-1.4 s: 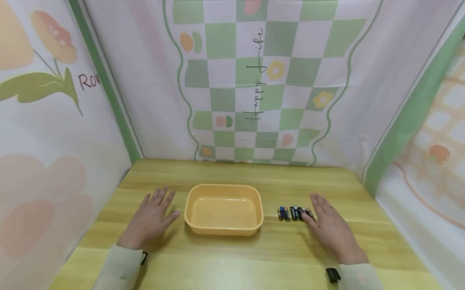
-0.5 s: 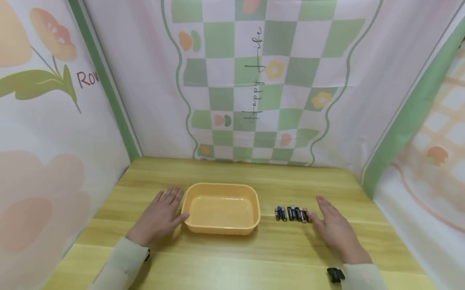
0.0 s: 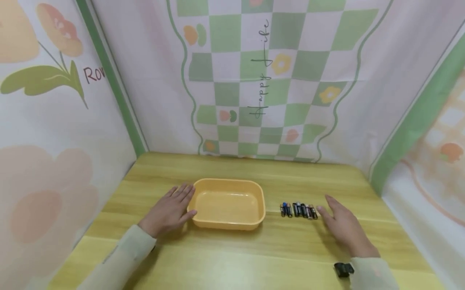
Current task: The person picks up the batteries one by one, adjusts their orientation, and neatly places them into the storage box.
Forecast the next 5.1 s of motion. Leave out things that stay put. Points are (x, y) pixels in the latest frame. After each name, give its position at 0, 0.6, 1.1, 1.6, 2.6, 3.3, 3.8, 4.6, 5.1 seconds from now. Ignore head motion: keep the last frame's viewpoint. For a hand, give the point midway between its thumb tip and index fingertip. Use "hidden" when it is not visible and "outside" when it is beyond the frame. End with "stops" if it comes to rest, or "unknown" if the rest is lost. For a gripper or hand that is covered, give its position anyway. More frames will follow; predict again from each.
black and gold battery: (314, 212) (314, 212) (314, 212) (314, 212) (314, 212) (313, 212) (315, 212) (313, 209) (307, 205)
right hand: (333, 199) (335, 198) (331, 198) (326, 204) (320, 209) (321, 209) (322, 209) (321, 205) (315, 201)

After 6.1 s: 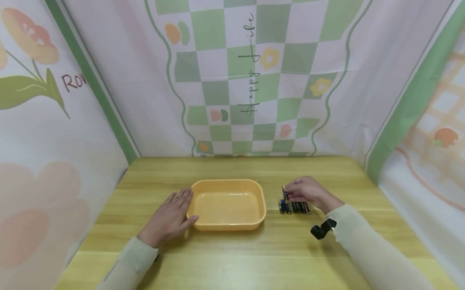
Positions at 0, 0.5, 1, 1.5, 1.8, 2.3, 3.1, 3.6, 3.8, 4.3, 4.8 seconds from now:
black and gold battery: (285, 193) (275, 189) (251, 189) (241, 191) (236, 193) (226, 195) (209, 206) (202, 206) stops
right hand: (293, 189) (283, 185) (261, 184) (250, 187) (245, 190) (234, 192) (217, 203) (211, 203) stops

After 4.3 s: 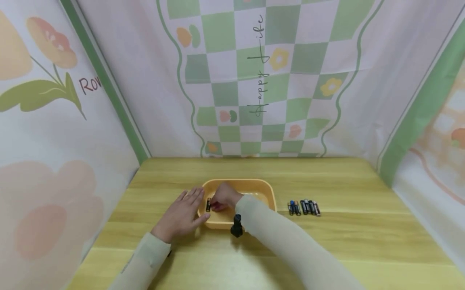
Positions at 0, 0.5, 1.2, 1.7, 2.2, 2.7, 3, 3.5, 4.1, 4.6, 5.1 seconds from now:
right hand: (220, 204) (222, 202) (226, 197) (232, 194) (243, 188) (252, 187) (258, 187) (271, 185) (282, 186) (294, 187) (305, 186)

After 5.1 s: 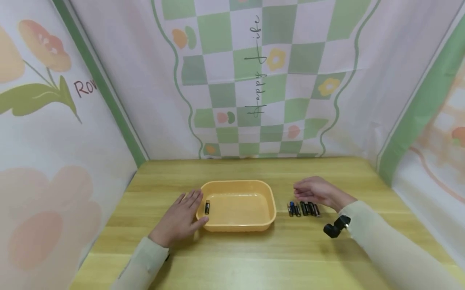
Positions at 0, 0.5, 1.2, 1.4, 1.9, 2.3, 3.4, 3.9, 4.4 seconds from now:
right hand: (304, 187) (312, 188) (321, 193) (322, 195) (323, 201) (324, 204) (325, 209) (325, 206) (324, 204)

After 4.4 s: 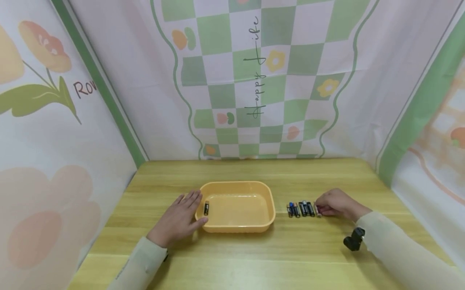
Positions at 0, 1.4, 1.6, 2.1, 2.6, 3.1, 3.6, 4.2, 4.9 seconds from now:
pink and white battery: (318, 209) (315, 202) (313, 202) (308, 199) (301, 191) (294, 191) (284, 189) (268, 193) (265, 193)
right hand: (324, 205) (321, 198) (320, 197) (316, 195) (309, 187) (302, 186) (294, 184) (276, 188) (274, 189)

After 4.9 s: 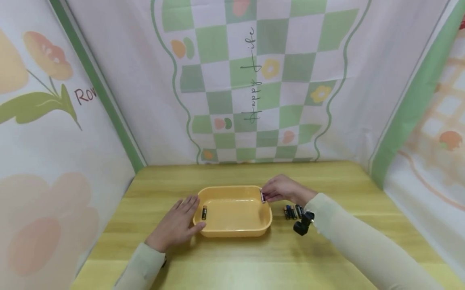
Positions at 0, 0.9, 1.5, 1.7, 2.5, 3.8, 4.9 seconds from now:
pink and white battery: (262, 196) (251, 197) (244, 199) (240, 200) (225, 202) (211, 213) (208, 213)
right hand: (271, 192) (259, 193) (252, 195) (248, 196) (233, 198) (219, 207) (220, 208)

